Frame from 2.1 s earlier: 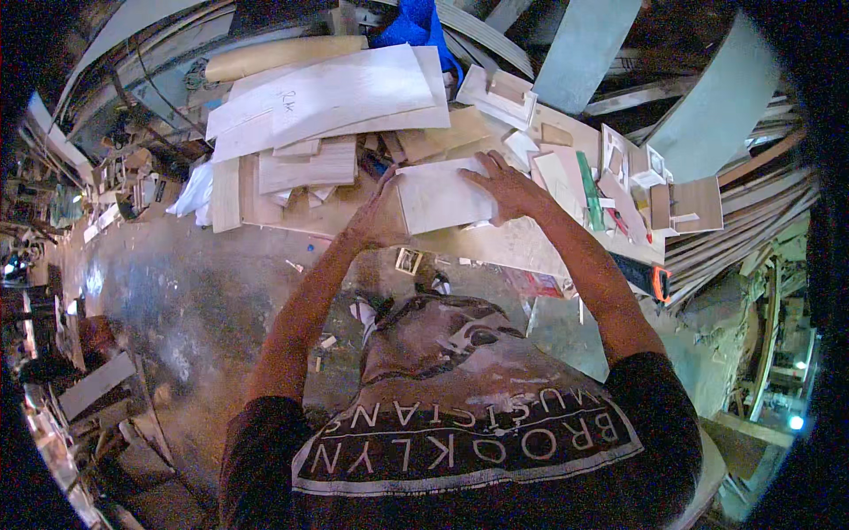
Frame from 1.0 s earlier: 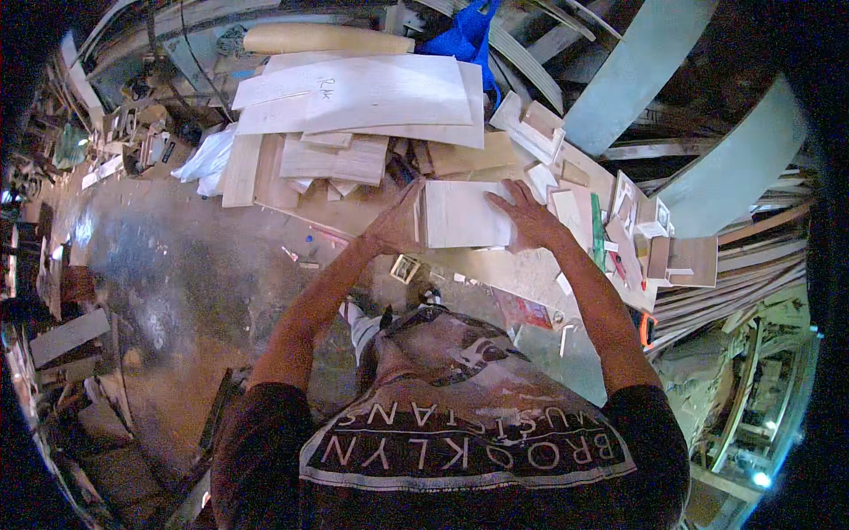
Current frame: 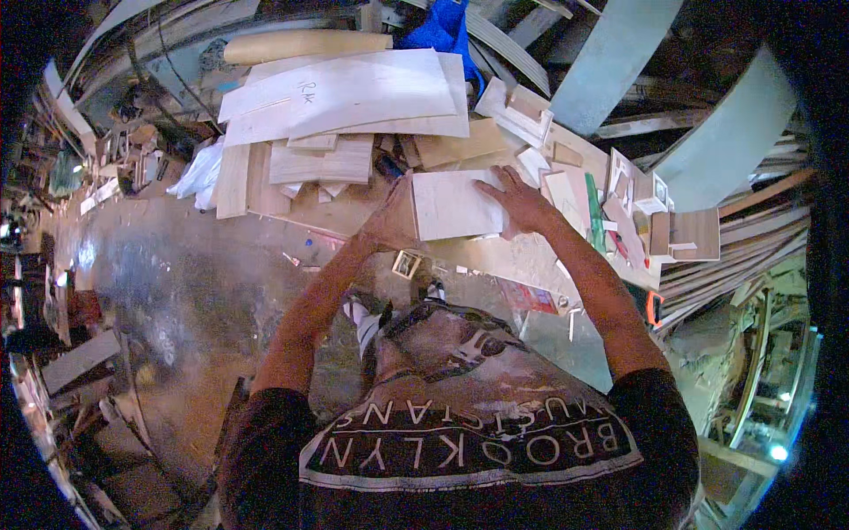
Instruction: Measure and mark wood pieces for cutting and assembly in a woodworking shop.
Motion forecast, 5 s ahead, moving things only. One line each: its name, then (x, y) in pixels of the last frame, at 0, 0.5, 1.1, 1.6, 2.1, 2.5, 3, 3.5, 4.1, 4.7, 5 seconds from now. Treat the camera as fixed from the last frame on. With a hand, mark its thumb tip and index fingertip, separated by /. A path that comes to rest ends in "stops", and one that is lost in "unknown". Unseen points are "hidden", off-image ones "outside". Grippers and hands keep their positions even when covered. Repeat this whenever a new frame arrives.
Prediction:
left hand: (424, 243)/(429, 183) (421, 242)/(405, 175) (404, 189)/(402, 172) (413, 175)/(420, 176) (411, 175)/(420, 180) (409, 173)/(415, 175) (428, 230)/(421, 177) (431, 220)/(427, 187) (351, 284)/(348, 287) (463, 298)/(454, 288) (471, 302)/(468, 293)
right hand: (513, 236)/(478, 183) (513, 235)/(477, 182) (512, 237)/(479, 183) (513, 237)/(480, 183) (513, 239)/(478, 185) (509, 238)/(476, 184) (502, 231)/(496, 172) (495, 289)/(499, 288) (486, 354)/(486, 354) (514, 287)/(498, 275) (508, 317)/(489, 288)

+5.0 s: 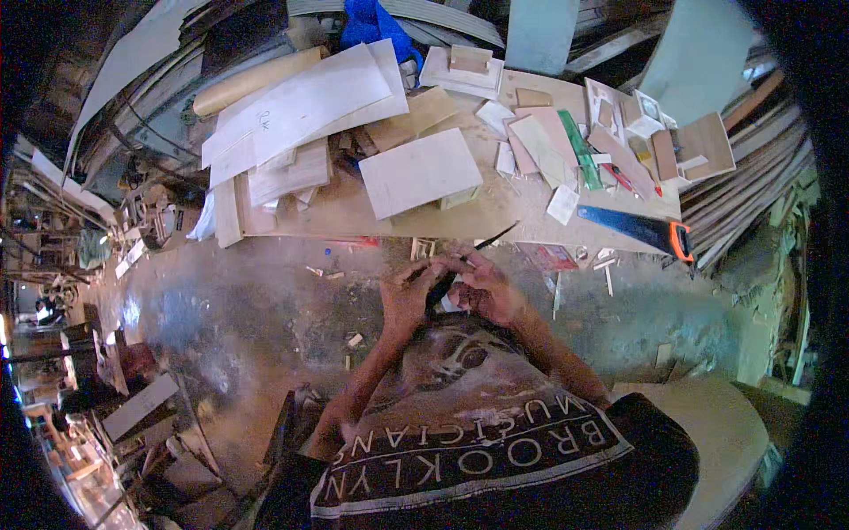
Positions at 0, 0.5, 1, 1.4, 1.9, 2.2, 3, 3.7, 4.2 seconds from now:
rectangular pale plywood panel: (421, 172) (421, 172) (421, 172) (421, 172) (421, 172) (421, 172) (421, 172) (411, 183) (435, 144)
left hand: (436, 269)/(434, 261) (440, 320)/(442, 314) (477, 319)/(480, 320) (507, 315)/(507, 312) (515, 307)/(513, 307) (500, 306)/(497, 311) (390, 245)/(351, 199) (390, 229)/(381, 189) (351, 235)/(332, 202)
right hand: (467, 275)/(449, 251) (484, 338)/(466, 301) (535, 325)/(515, 294) (573, 320)/(537, 294) (561, 321)/(535, 294) (549, 310)/(522, 288) (456, 235)/(446, 179) (462, 219)/(425, 158) (468, 183)/(440, 127)

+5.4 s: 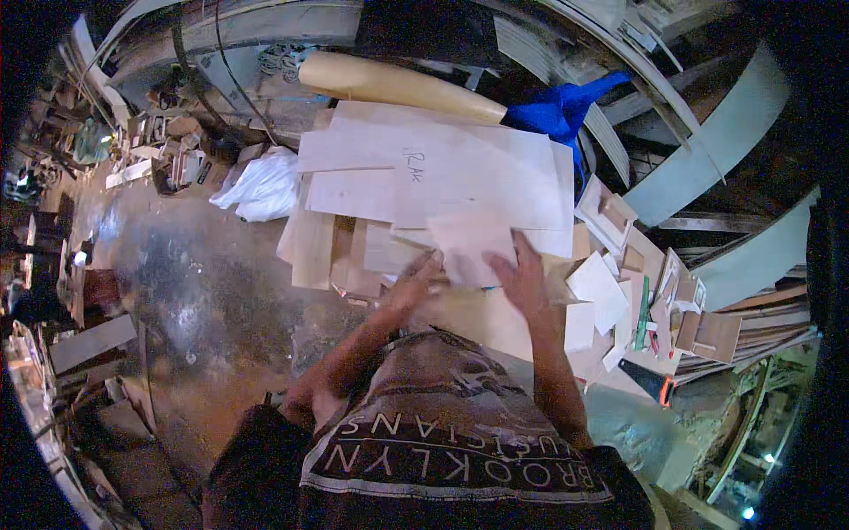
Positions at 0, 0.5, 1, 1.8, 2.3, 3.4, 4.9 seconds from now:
small square plywood piece: (472, 249) (435, 201) (430, 196) (431, 197) (432, 195) (429, 199) (421, 196)
left hand: (436, 255)/(444, 256) (403, 229)/(400, 208) (402, 235)/(403, 225) (400, 232)/(398, 223) (406, 232)/(403, 218) (398, 234)/(395, 218) (400, 223)/(385, 220)
right hand: (483, 258)/(491, 227) (442, 210)/(439, 164) (442, 229)/(416, 180) (440, 226)/(427, 175) (426, 208)/(459, 172) (432, 232)/(415, 180) (539, 201)/(560, 199)

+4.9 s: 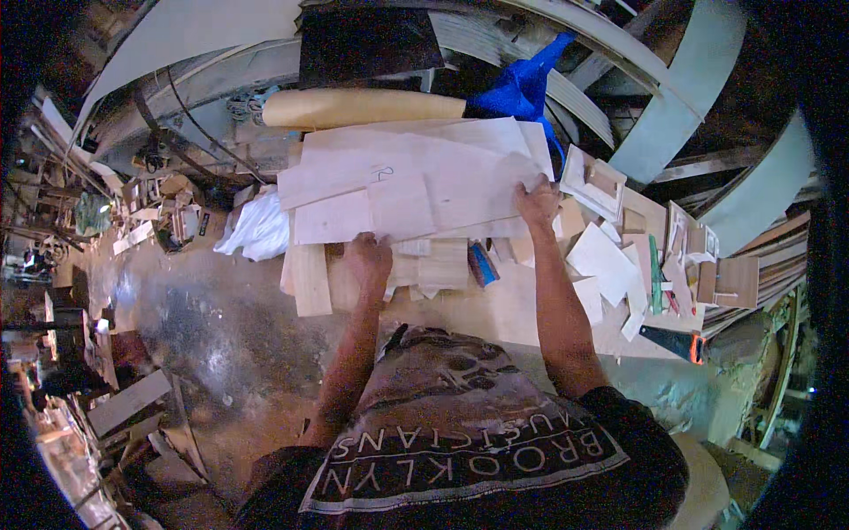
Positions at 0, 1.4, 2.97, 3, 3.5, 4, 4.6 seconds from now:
small square plywood piece: (401, 208) (423, 246) (535, 361) (530, 358) (517, 372) (489, 347) (463, 324)
large notched plywood sheet marked R: (427, 172) (430, 182) (587, 305) (581, 304) (537, 297) (465, 323) (445, 316)
left hand: (386, 238)/(372, 238) (401, 290)/(393, 249) (501, 389)/(502, 357) (499, 391)/(500, 358) (443, 379)/(439, 362) (404, 339)/(402, 330) (402, 345)/(398, 337)
right hand: (521, 186)/(542, 178) (588, 257)/(584, 256) (580, 380)/(582, 360) (573, 381)/(576, 361) (524, 390)/(527, 376) (508, 333)/(509, 319) (501, 320)/(500, 308)

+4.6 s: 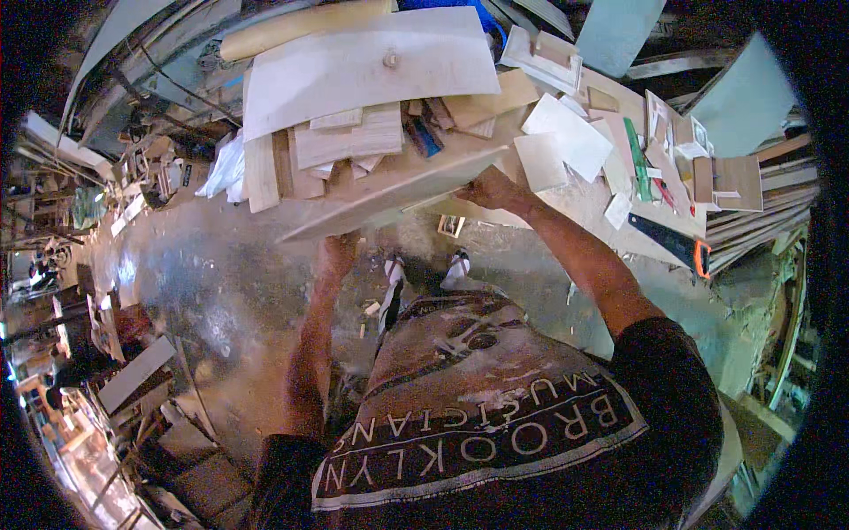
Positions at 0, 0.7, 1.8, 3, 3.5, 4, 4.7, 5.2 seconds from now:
small square plywood piece: (414, 201) (407, 159) (433, 193) (409, 292) (352, 298) (470, 194) (530, 177) (512, 174)
large notched plywood sheet marked R: (395, 196) (403, 105) (476, 136) (456, 233) (367, 204) (498, 143) (556, 133) (534, 135)
dark pencil: hidden hidden hidden hidden hidden hidden (632, 255) (580, 165)
left hand: (357, 236)/(353, 229) (373, 189)/(401, 188) (409, 202)/(416, 182) (388, 302)/(374, 285) (342, 318)/(331, 302) (449, 214)/(441, 201) (523, 174)/(519, 162) (507, 170)/(501, 159)
right hand: (454, 194)/(454, 184) (449, 134)/(455, 132) (472, 242)/(463, 233) (651, 231)/(651, 229) (625, 181)/(624, 173) (642, 196)/(636, 190) (638, 265)/(633, 261) (592, 191)/(592, 175)

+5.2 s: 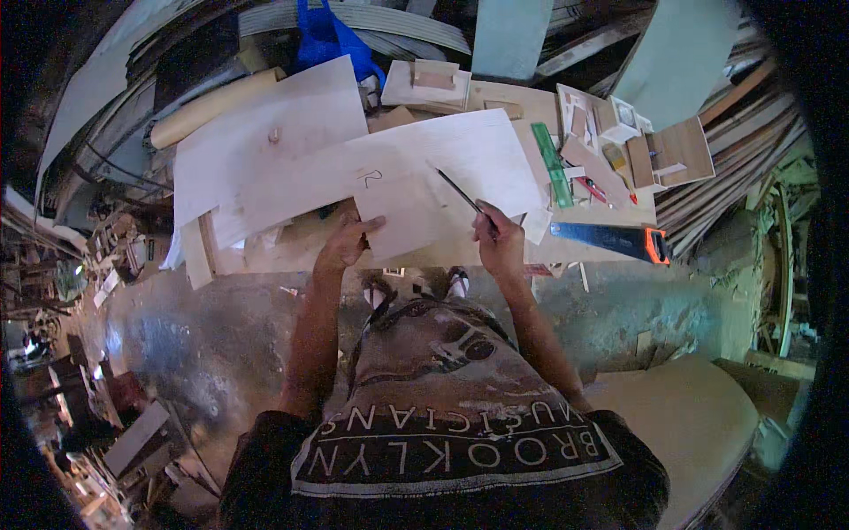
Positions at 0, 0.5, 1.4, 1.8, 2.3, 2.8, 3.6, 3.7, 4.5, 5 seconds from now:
dark pencil: (462, 193) (439, 193) (444, 192) (464, 267) (382, 173) (405, 164) (416, 154) (407, 156) (453, 173) (443, 207)
right hand: (479, 218)/(478, 201) (456, 213)/(452, 200) (464, 211)/(457, 196) (491, 251)/(479, 239) (399, 157)/(398, 160) (416, 147)/(413, 147) (407, 158)/(419, 159) (397, 164)/(409, 164) (447, 173)/(443, 172) (435, 209)/(427, 200)

